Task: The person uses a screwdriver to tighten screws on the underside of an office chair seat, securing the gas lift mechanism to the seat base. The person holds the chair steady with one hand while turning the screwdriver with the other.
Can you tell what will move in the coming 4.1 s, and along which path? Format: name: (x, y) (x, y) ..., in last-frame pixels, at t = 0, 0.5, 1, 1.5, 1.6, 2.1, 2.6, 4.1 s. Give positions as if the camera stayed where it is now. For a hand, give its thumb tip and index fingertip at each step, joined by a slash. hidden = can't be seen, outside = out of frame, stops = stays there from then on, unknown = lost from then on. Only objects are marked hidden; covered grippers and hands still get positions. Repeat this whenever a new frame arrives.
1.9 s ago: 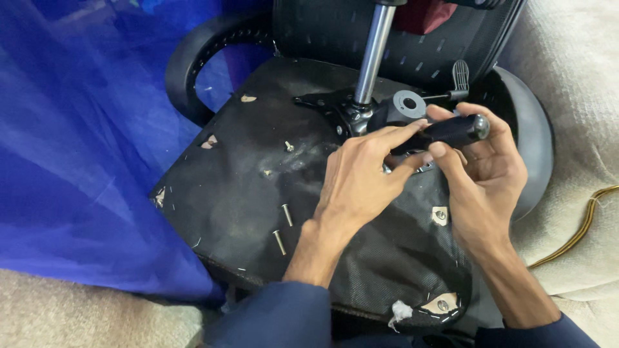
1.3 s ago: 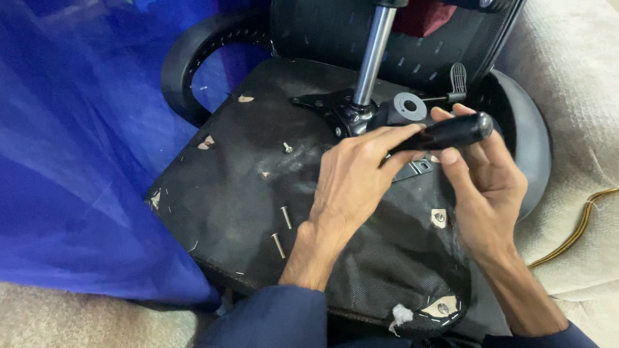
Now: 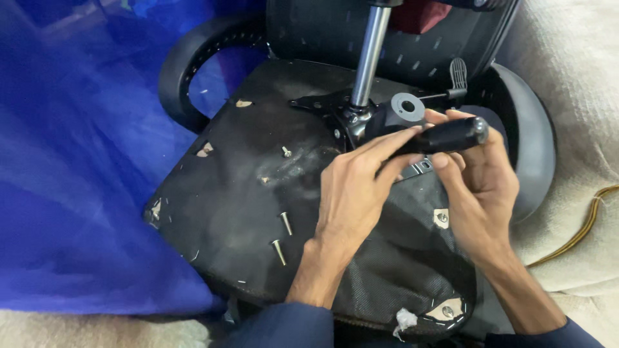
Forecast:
black-handled screwdriver: (433, 140) (427, 140) (427, 146) (429, 149) (428, 143) (425, 137) (423, 138) (409, 142)
left hand: (417, 161)/(415, 127) (416, 151)/(406, 126) (411, 161)/(401, 132) (409, 168)/(399, 140) (413, 163)/(407, 126) (417, 163)/(411, 124) (417, 153)/(415, 119) (402, 156)/(389, 132)
right hand: (439, 159)/(457, 117) (432, 167)/(449, 119) (425, 169)/(447, 116) (421, 158)/(440, 115) (426, 151)/(455, 99) (432, 149)/(452, 108) (431, 157)/(445, 115) (418, 165)/(433, 120)

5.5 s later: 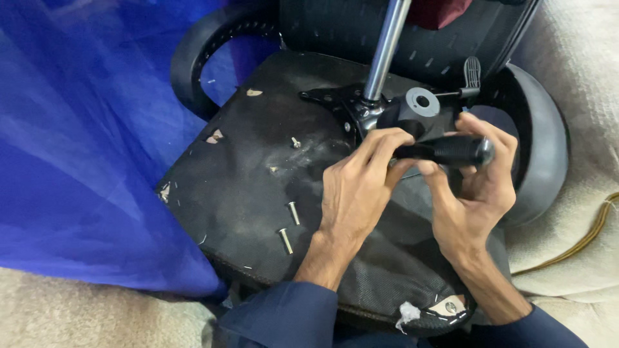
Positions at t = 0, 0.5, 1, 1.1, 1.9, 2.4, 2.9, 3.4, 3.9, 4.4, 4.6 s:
left hand: (416, 159)/(407, 134) (414, 167)/(408, 143) (417, 169)/(409, 140) (423, 170)/(421, 138) (422, 166)/(410, 140) (426, 170)/(413, 142) (428, 170)/(423, 137) (425, 165)/(422, 136) (420, 161)/(416, 135) (421, 167)/(415, 137) (416, 169)/(411, 139)
right hand: (422, 160)/(465, 121) (419, 164)/(462, 121) (424, 165)/(464, 123) (434, 156)/(476, 122) (433, 158)/(474, 117) (438, 158)/(479, 123) (443, 156)/(482, 125) (437, 162)/(473, 129) (443, 162)/(471, 124) (434, 165)/(460, 129) (428, 161)/(463, 130)

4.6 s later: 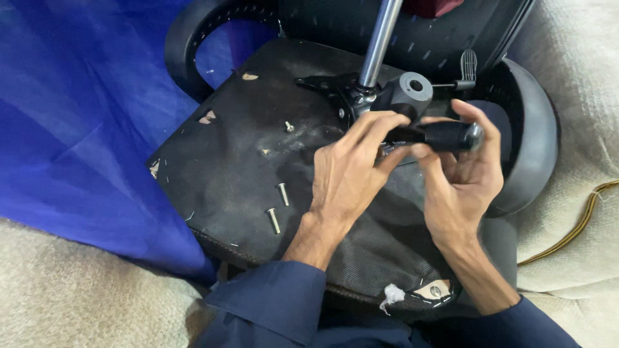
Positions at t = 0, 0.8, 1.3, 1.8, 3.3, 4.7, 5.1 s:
right hand: (418, 144)/(454, 112) (403, 156)/(436, 112) (419, 145)/(440, 112) (419, 141)/(456, 105) (431, 143)/(450, 111) (431, 144)/(456, 110) (429, 144)/(460, 115)

